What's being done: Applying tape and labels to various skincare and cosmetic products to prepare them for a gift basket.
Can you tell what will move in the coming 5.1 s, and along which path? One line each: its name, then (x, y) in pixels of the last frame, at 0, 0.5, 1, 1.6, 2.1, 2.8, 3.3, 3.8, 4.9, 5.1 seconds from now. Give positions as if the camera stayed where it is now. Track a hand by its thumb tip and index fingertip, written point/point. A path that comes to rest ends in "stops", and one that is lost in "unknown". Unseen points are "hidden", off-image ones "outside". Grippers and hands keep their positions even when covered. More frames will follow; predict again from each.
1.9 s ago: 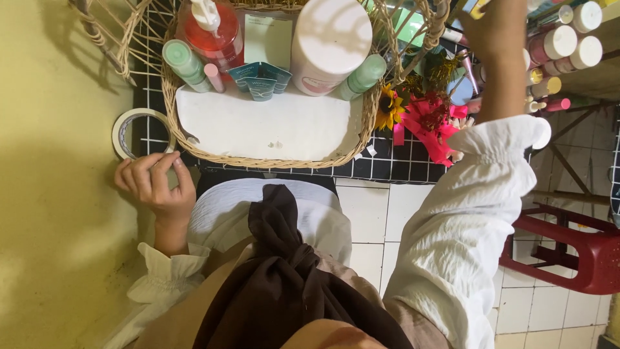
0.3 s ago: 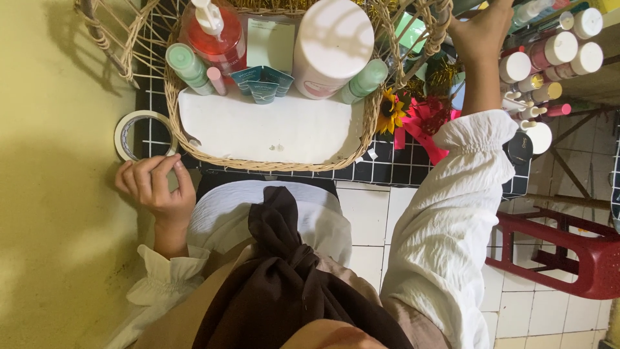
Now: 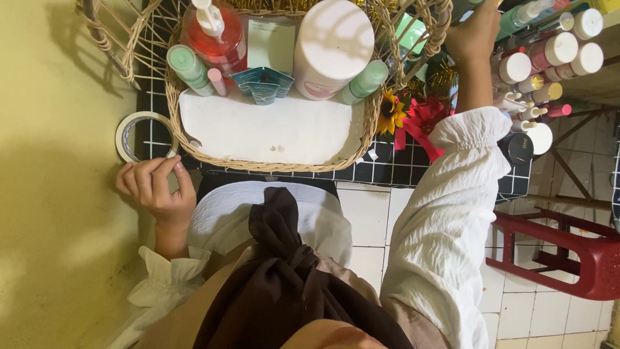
mint green product box: (411, 34) (411, 34) (411, 34) (417, 16) (414, 15) (409, 20) stops
right hand: (434, 10)/outside (448, 11)/outside (433, 51)/outside (460, 25)/outside (451, 32)/outside (443, 22)/outside (474, 23)/outside outside (482, 66)/(477, 33) (483, 62)/(486, 28)

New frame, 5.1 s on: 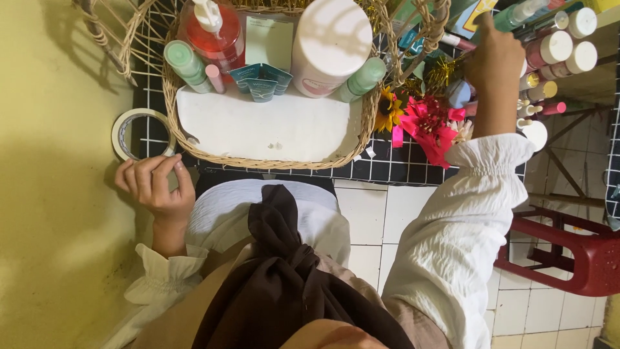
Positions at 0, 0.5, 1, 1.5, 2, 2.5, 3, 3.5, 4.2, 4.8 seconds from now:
pink lip tint tube: hidden (516, 71) (303, 141) (265, 143) (272, 142) (274, 137) (280, 136) stops
small piece of white tape: (370, 152) (370, 152) (352, 145) (332, 137) (313, 130) (305, 138) (297, 142) (302, 140) (300, 139) (296, 133)
left hand: (170, 158)/(178, 156) (184, 155)/(183, 156) (279, 167)/(285, 142) (271, 149)/(268, 130) (269, 142)/(268, 127) (269, 136)/(266, 125) (270, 132)/(269, 125) (266, 134)/(272, 123) (273, 137)/(277, 126) (262, 132)/(274, 125)
right hand: (479, 58)/(482, 24) (532, 79)/(583, 59) (318, 161)/(371, 157) (303, 140)/(312, 130) (304, 140)/(300, 136) (296, 149)/(320, 117) (290, 150)/(295, 121) (298, 149)/(297, 127) (287, 149)/(287, 119) (276, 143)/(286, 114)

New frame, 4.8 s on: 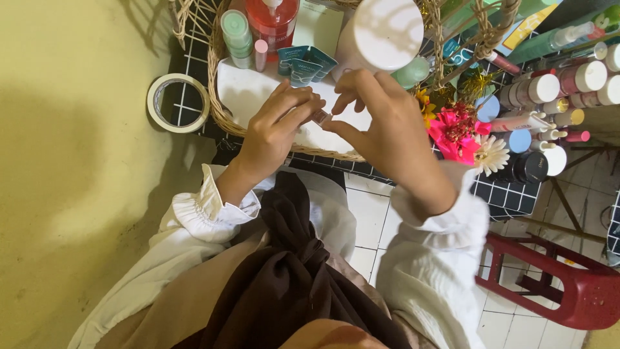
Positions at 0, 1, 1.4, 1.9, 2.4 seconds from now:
right hand: (322, 120)/(341, 92) (323, 119)/(367, 98) (321, 120)/(366, 98) (340, 120)/(339, 123) (326, 117)/(368, 102)

